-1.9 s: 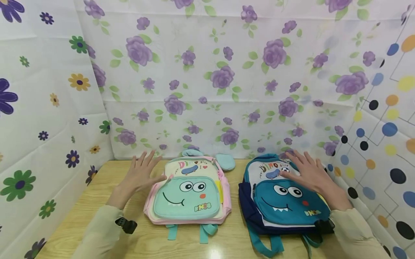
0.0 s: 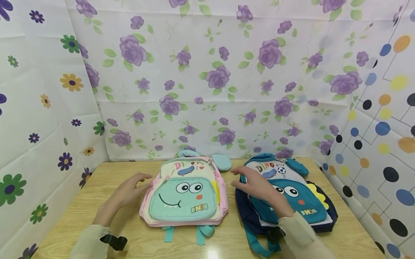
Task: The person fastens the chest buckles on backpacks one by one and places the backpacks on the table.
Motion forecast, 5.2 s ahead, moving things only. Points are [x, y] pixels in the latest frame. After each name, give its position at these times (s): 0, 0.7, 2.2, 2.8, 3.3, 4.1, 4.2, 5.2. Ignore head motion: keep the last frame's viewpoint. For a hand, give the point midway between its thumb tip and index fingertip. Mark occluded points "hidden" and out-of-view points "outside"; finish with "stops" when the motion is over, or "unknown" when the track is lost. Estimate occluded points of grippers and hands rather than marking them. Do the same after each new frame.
pink and mint dinosaur backpack: [185, 192] [185, 192] [184, 192] [179, 190] [172, 185] [166, 179] stops
left hand: [151, 178] [154, 181] [155, 184] [149, 176] [145, 162] [149, 146] [151, 144] [174, 138]
right hand: [227, 175] [212, 183] [206, 190] [199, 193] [194, 193] [185, 191] [184, 192] [171, 195]

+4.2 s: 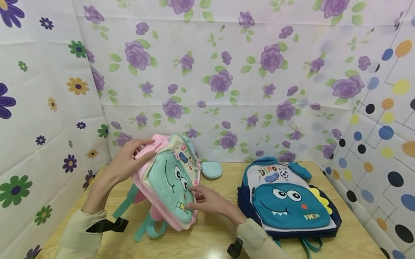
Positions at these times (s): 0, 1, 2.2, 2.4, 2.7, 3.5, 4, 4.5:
pink and mint dinosaur backpack: [169, 181] [168, 179] [185, 183] [187, 183] [190, 184] [195, 188] [196, 190] [195, 192]
left hand: [154, 147] [177, 141] [202, 149] [205, 153] [209, 161] [193, 175] [174, 178] [169, 186]
right hand: [186, 194] [173, 198] [210, 163] [209, 164] [211, 167] [224, 172] [227, 183] [226, 191]

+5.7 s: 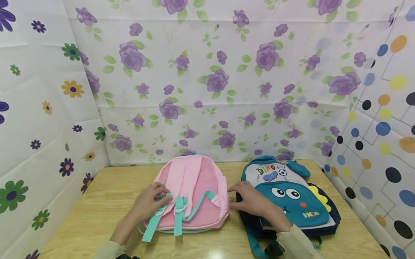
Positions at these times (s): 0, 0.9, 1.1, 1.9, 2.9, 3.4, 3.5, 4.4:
left hand: [171, 195] [165, 191] [163, 191] [161, 190] [164, 191] [165, 192] [166, 191] [172, 188]
right hand: [224, 196] [203, 189] [197, 191] [178, 192] [183, 202] [184, 202] [185, 201] [187, 193]

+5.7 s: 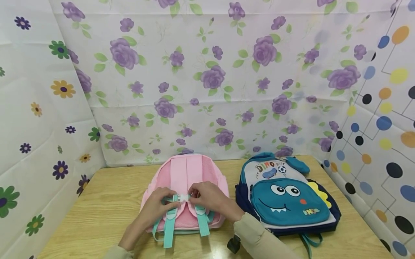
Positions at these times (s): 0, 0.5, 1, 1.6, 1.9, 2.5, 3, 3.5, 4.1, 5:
pink and mint dinosaur backpack: [185, 194] [186, 194] [194, 194] [192, 195] [184, 195] [180, 195] stops
left hand: [178, 200] [179, 200] [181, 200] [187, 200] [180, 200] [179, 196] [196, 191] [224, 192] [243, 197] [255, 206]
right hand: [188, 195] [187, 197] [173, 201] [191, 198] [193, 195] [221, 184] [241, 179] [259, 178] [277, 175] [301, 177]

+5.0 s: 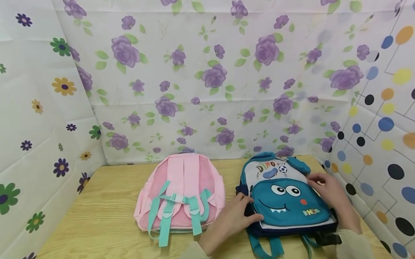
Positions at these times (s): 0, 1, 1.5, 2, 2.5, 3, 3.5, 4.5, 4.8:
navy and teal dinosaur backpack: [287, 196] [288, 193] [291, 191] [296, 187] [299, 183] [299, 178] stops
left hand: [255, 206] [256, 204] [259, 208] [263, 208] [268, 206] [277, 204] [284, 202] [296, 201] [290, 200]
right hand: [302, 178] [310, 175] [314, 168] [323, 161] [328, 157] [322, 155] [314, 154] [292, 156] [291, 156]

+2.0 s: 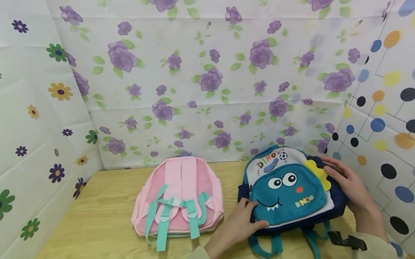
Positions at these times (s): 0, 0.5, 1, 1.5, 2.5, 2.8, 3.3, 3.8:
navy and teal dinosaur backpack: [292, 188] [295, 184] [294, 179] [295, 178] [296, 177] [295, 178] [294, 178] [290, 180]
left hand: [260, 209] [265, 208] [274, 205] [281, 203] [293, 202] [287, 201] [273, 193] [261, 185]
right hand: [318, 162] [323, 158] [317, 156] [309, 155] [288, 157] [287, 157] [286, 157] [278, 159]

